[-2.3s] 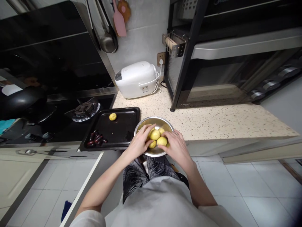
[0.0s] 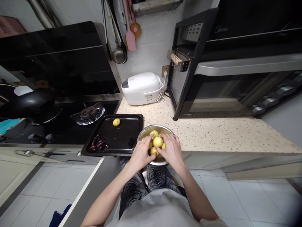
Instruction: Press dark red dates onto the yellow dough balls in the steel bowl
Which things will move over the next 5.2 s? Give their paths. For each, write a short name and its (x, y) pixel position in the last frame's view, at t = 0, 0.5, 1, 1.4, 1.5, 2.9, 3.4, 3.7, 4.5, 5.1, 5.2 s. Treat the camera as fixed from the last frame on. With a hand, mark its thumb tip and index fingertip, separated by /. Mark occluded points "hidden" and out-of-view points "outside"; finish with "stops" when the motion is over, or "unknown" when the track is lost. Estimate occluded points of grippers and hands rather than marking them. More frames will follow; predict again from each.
left hand: (154, 153)/(156, 135) (154, 154)/(156, 137) (152, 148)/(158, 134) (149, 138)/(159, 137) (149, 137)/(157, 137) (157, 145)/(158, 139) (157, 146)/(158, 139) (158, 145)/(158, 140) (159, 146)/(162, 141) (119, 126)/(120, 119) (119, 126)/(120, 120)
right hand: (158, 143)/(158, 139) (162, 144)/(156, 140) (161, 144)/(153, 140) (159, 145)/(155, 138) (159, 146)/(155, 138) (161, 137)/(157, 136) (162, 139)/(157, 135) (162, 133)/(156, 131) (167, 149)/(164, 143) (168, 148)/(166, 146) (170, 147)/(167, 145)

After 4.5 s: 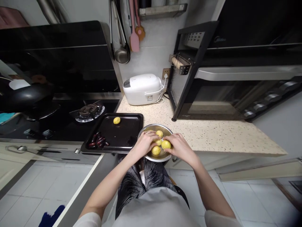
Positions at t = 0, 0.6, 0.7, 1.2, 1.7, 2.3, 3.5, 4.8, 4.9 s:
yellow dough ball: (117, 120) (118, 119) (118, 120) (161, 142) (166, 145) (166, 148) stops
yellow dough ball: (166, 144) (166, 145) (166, 146) (168, 144) (169, 135) (166, 138) stops
handful of dark red dates: (98, 141) (98, 141) (98, 141) (98, 141) (98, 141) (98, 141) (101, 144) (103, 137) (106, 136)
left hand: (159, 144)/(162, 139) (119, 124)/(121, 117) (119, 124)/(121, 118) (160, 145)/(164, 136) (167, 151)/(169, 140) (164, 151)/(168, 150) (111, 141)/(101, 133) (110, 134)/(109, 132) (112, 135)/(112, 133)
right hand: (166, 148)/(164, 141) (168, 146)/(166, 144) (171, 145)/(167, 144) (164, 144)/(163, 138) (168, 137)/(169, 131) (168, 138)/(166, 137) (167, 149)/(167, 148) stops

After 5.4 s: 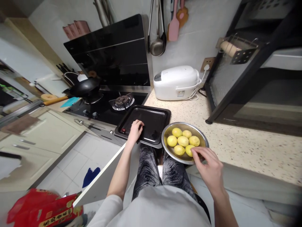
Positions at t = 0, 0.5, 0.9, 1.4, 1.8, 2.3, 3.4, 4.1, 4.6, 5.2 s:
dark red date: hidden hidden hidden hidden hidden hidden hidden (167, 142) (170, 144) (189, 141)
handful of dark red dates: (140, 128) (156, 138) (167, 147) (162, 145) (162, 146) (163, 145) (163, 143) hidden hidden hidden
left hand: (141, 126)/(144, 127) (163, 139)/(163, 134) (174, 148)/(174, 141) (171, 143)/(171, 140) (171, 145)/(172, 142) (172, 145)/(172, 138) (165, 148)/(170, 137) (173, 146)/(169, 134) (177, 149)/(174, 139) (176, 151)/(178, 139)
right hand: (193, 151)/(191, 152) (176, 151)/(173, 145) (173, 152)/(169, 142) (187, 139)/(186, 133) (187, 135)/(182, 129) (187, 138)/(181, 134) (190, 141)/(185, 135) (195, 137)/(188, 131) (186, 143)/(182, 143) (188, 144)/(187, 140)

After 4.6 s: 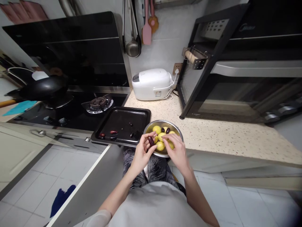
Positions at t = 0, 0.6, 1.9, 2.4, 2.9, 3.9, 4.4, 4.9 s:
dark red date: (151, 141) (167, 136) (170, 137) stops
dark red date: hidden hidden (131, 135) (154, 142) (156, 134) stops
dark red date: (131, 124) (131, 124) (131, 124) (131, 124) (131, 124) (131, 125) (153, 134) (157, 141)
left hand: (157, 145)/(154, 136) (157, 147)/(157, 136) (131, 137)/(133, 133) (155, 144)/(157, 142) (155, 136)/(158, 134) (128, 127)/(134, 124) (152, 137)/(155, 133) (157, 142)/(160, 140)
right hand: (165, 139)/(161, 139) (166, 139)/(165, 135) (174, 140)/(170, 137) (163, 145)/(158, 141) (169, 143)/(163, 140) stops

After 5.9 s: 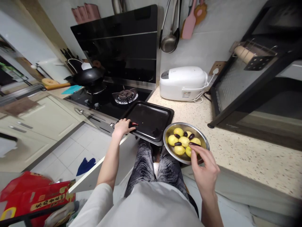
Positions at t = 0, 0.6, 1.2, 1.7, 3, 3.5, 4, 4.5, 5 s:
small bunch of dark red dates: (132, 124) (132, 125) (133, 123) (131, 123) (140, 124) (142, 126) (151, 129) (154, 127) (172, 142)
left hand: (134, 128)/(131, 123) (126, 122)/(135, 117) (128, 122)/(132, 117) (126, 126)/(129, 123) (141, 128)/(143, 123) (143, 126)/(144, 126) (155, 132)/(153, 128) (158, 129)/(157, 127) (179, 148)/(178, 141)
right hand: (193, 152)/(190, 147) (191, 151)/(188, 147) (192, 151)/(189, 147) (192, 151)/(189, 147) (191, 151)/(187, 147) (191, 151)/(187, 147) (191, 151)/(187, 147) (190, 151)/(185, 147) (181, 148)/(175, 138)

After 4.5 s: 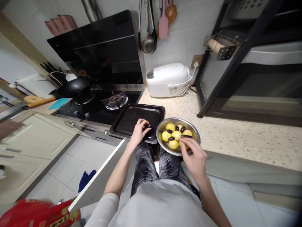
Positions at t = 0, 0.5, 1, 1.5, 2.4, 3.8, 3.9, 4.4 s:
dark red date: hidden hidden hidden hidden hidden (169, 139) (169, 137) (174, 129)
small bunch of dark red dates: (146, 127) (162, 138) (158, 138) (158, 138) (164, 142) (164, 139) (163, 137) hidden
left hand: (151, 128)/(150, 126) (172, 143)/(170, 136) (165, 137)/(166, 133) (165, 137)/(166, 135) (169, 140)/(173, 135) (168, 140)/(171, 137) (167, 139)/(170, 135) (168, 142)/(166, 140)
right hand: (182, 143)/(177, 141) (174, 142)/(166, 134) (183, 139)/(184, 136) (179, 142)/(180, 139) (172, 141)/(169, 139) (171, 141)/(169, 138) (173, 139)/(171, 137) (177, 130)/(174, 129)

